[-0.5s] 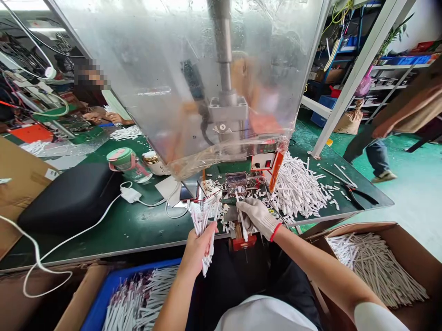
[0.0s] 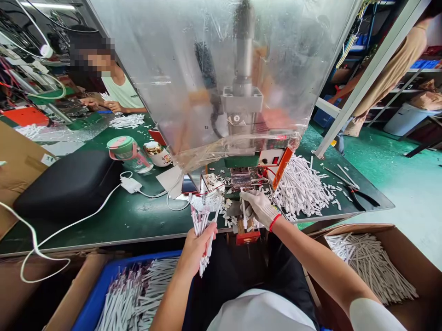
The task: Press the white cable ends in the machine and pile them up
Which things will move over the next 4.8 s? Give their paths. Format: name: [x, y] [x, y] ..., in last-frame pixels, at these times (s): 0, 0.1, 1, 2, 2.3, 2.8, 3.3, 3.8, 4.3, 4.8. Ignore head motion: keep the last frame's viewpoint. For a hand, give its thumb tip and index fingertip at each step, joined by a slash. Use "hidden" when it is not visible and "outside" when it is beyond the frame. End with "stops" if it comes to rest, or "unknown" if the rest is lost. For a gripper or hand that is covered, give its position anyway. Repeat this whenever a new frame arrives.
bundle of white cables: [202, 234] [204, 233] [211, 223] [199, 235] [201, 237] [224, 225] [223, 219] [226, 221] [213, 234] [203, 247]
white cable: [244, 210] [243, 209] [246, 206] [211, 224] [214, 225] hidden hidden hidden hidden hidden
white cable: hidden hidden hidden [243, 208] [243, 207] [242, 205] [243, 208] [237, 206] [225, 214] [216, 215]
white cable: hidden hidden hidden hidden hidden hidden hidden hidden [266, 201] [243, 209]
left hand: [217, 222]/[215, 235] [220, 222]/[217, 237] [226, 215]/[222, 219] [213, 221]/[212, 233] [216, 223]/[214, 235] [238, 233]/[230, 243] [237, 212]/[233, 219] [241, 210]/[236, 220] [226, 222]/[223, 235] [210, 230]/[209, 245]
right hand: [239, 193]/[242, 202] [239, 193]/[243, 201] [302, 179]/[304, 182] [240, 195]/[244, 203] [239, 194]/[243, 200] [245, 218]/[254, 225] [294, 186]/[293, 186] unknown

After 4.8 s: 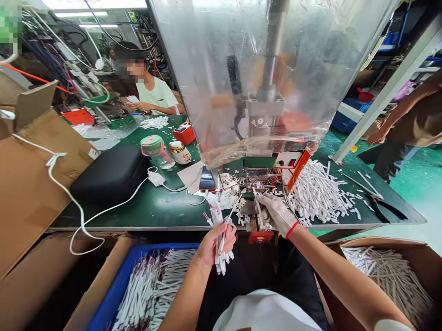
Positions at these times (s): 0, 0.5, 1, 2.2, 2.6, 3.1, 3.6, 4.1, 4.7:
bundle of white cables: [220, 239] [217, 237] [219, 233] [232, 216] [242, 212] [217, 224] [213, 229] [214, 228] [230, 224]
white cable: [258, 209] [256, 206] [257, 209] [258, 207] [252, 205] [228, 223] [223, 226] [227, 218] hidden
white cable: hidden hidden hidden hidden [334, 179] [271, 224] [255, 208] [254, 208] [257, 204]
left hand: [227, 224]/[225, 238] [226, 227]/[225, 235] [231, 228]/[230, 237] [247, 208]/[236, 220] [255, 203]/[250, 213] [232, 215]/[230, 224] [227, 218]/[224, 229] [228, 219]/[224, 239] [245, 227]/[234, 235]
right hand: [255, 196]/[259, 203] [255, 193]/[258, 197] [256, 189]/[261, 196] [323, 177]/[321, 176] [332, 181]/[319, 186] [265, 206]/[263, 204] [252, 200]/[254, 206] [251, 194]/[255, 201] [263, 196]/[264, 205]

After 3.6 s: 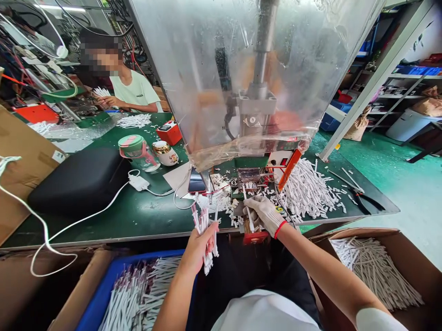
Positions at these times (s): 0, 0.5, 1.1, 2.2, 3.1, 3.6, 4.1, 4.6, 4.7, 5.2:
bundle of white cables: [204, 234] [206, 233] [223, 228] [225, 220] [217, 225] [231, 218] [247, 204] [223, 220] [212, 225] [208, 232]
white cable: [215, 230] [219, 222] hidden hidden hidden hidden hidden hidden hidden hidden
white cable: [248, 209] [247, 209] [250, 205] [239, 210] [239, 217] [252, 220] hidden hidden hidden hidden
white cable: hidden hidden hidden [271, 217] [255, 207] [258, 207] [259, 210] [240, 208] [228, 215] [227, 217]
left hand: [219, 221]/[217, 233] [221, 223]/[217, 244] [238, 230]/[228, 238] [239, 209]/[235, 221] [236, 227]/[229, 239] [245, 225]/[231, 233] [258, 205]/[252, 213] [237, 211]/[232, 223] [228, 214]/[223, 227] [225, 222]/[222, 233]
right hand: [245, 201]/[247, 206] [244, 195]/[248, 202] [256, 197]/[257, 206] [266, 198]/[270, 209] [256, 192]/[260, 199] [291, 202]/[294, 211] [305, 183]/[304, 186] [263, 201]/[268, 212] [256, 199]/[262, 209] [254, 197]/[257, 205]

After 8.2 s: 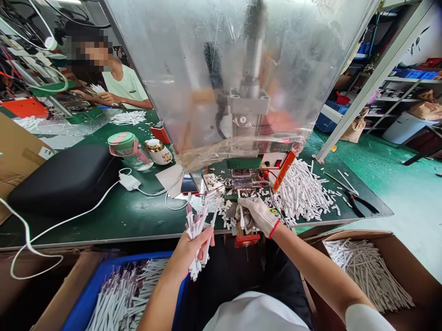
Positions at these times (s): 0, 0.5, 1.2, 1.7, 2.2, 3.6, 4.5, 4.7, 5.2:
bundle of white cables: [197, 234] [218, 231] [231, 212] [203, 231] [201, 232] [228, 215] [206, 228] [205, 225] [196, 236]
white cable: [212, 225] [232, 227] hidden hidden hidden hidden hidden hidden hidden
white cable: [241, 211] [242, 209] [243, 210] [217, 223] [215, 224] hidden hidden hidden hidden
white cable: hidden hidden hidden [242, 211] [238, 212] [238, 209] [222, 215] [218, 218] hidden
white cable: hidden hidden hidden hidden hidden hidden [312, 176] [300, 205] [239, 211]
left hand: [214, 227]/[211, 246] [232, 234]/[221, 247] [243, 206]/[238, 219] [219, 220]/[219, 231] [217, 224]/[215, 235] [240, 209]/[233, 224] [221, 225]/[220, 235] [221, 220]/[220, 230] [212, 226]/[213, 231]
right hand: [236, 199]/[237, 212] [249, 198]/[253, 208] [301, 187]/[302, 195] [237, 202]/[243, 209] [235, 199]/[240, 207] unknown

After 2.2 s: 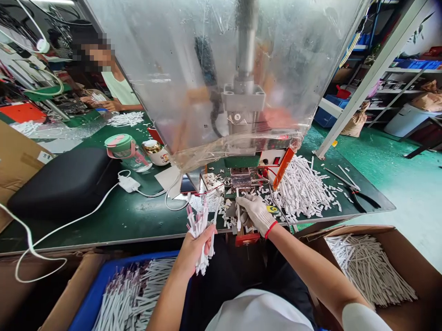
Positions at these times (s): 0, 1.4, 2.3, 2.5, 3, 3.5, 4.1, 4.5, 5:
bundle of white cables: [200, 232] [227, 214] [206, 228] [204, 225] [196, 236] [200, 235] [211, 239] [225, 219] [222, 218]
white cable: [238, 211] [237, 208] [221, 215] [217, 218] hidden hidden hidden hidden hidden
white cable: hidden hidden [312, 173] [301, 202] [239, 210] [239, 209] [238, 208] [238, 208] [233, 205]
left hand: [216, 224]/[215, 234] [240, 208]/[234, 223] [220, 224]/[220, 234] [220, 220]/[220, 229] [212, 226]/[213, 231] [214, 227]/[217, 233] [227, 234]/[221, 252] [239, 211]/[235, 212] [235, 208]/[226, 227]

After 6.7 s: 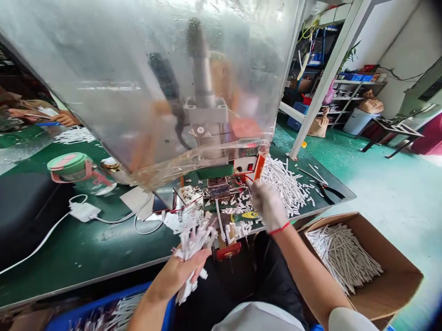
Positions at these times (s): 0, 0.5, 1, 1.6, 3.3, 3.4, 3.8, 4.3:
bundle of white cables: [191, 257] [210, 230] [194, 245] [164, 273] [201, 241] [198, 242] [176, 261] [167, 271]
white cable: [220, 221] [221, 220] [206, 228] [174, 247] hidden hidden hidden hidden
white cable: hidden hidden [246, 221] [221, 222] [213, 219] [211, 222] [191, 238] [182, 245]
white cable: hidden hidden hidden hidden hidden hidden [259, 225] [221, 221]
left hand: [210, 247]/[203, 269] [224, 221]/[222, 224] [209, 229]/[202, 249] [181, 250]/[186, 263] [215, 223]/[216, 231] [213, 227]/[210, 242] [192, 244]/[195, 256] [183, 251]/[187, 264]
right hand: [255, 183]/[257, 193] [259, 169]/[261, 172] [242, 209]/[243, 220] [215, 209]/[218, 217] unknown

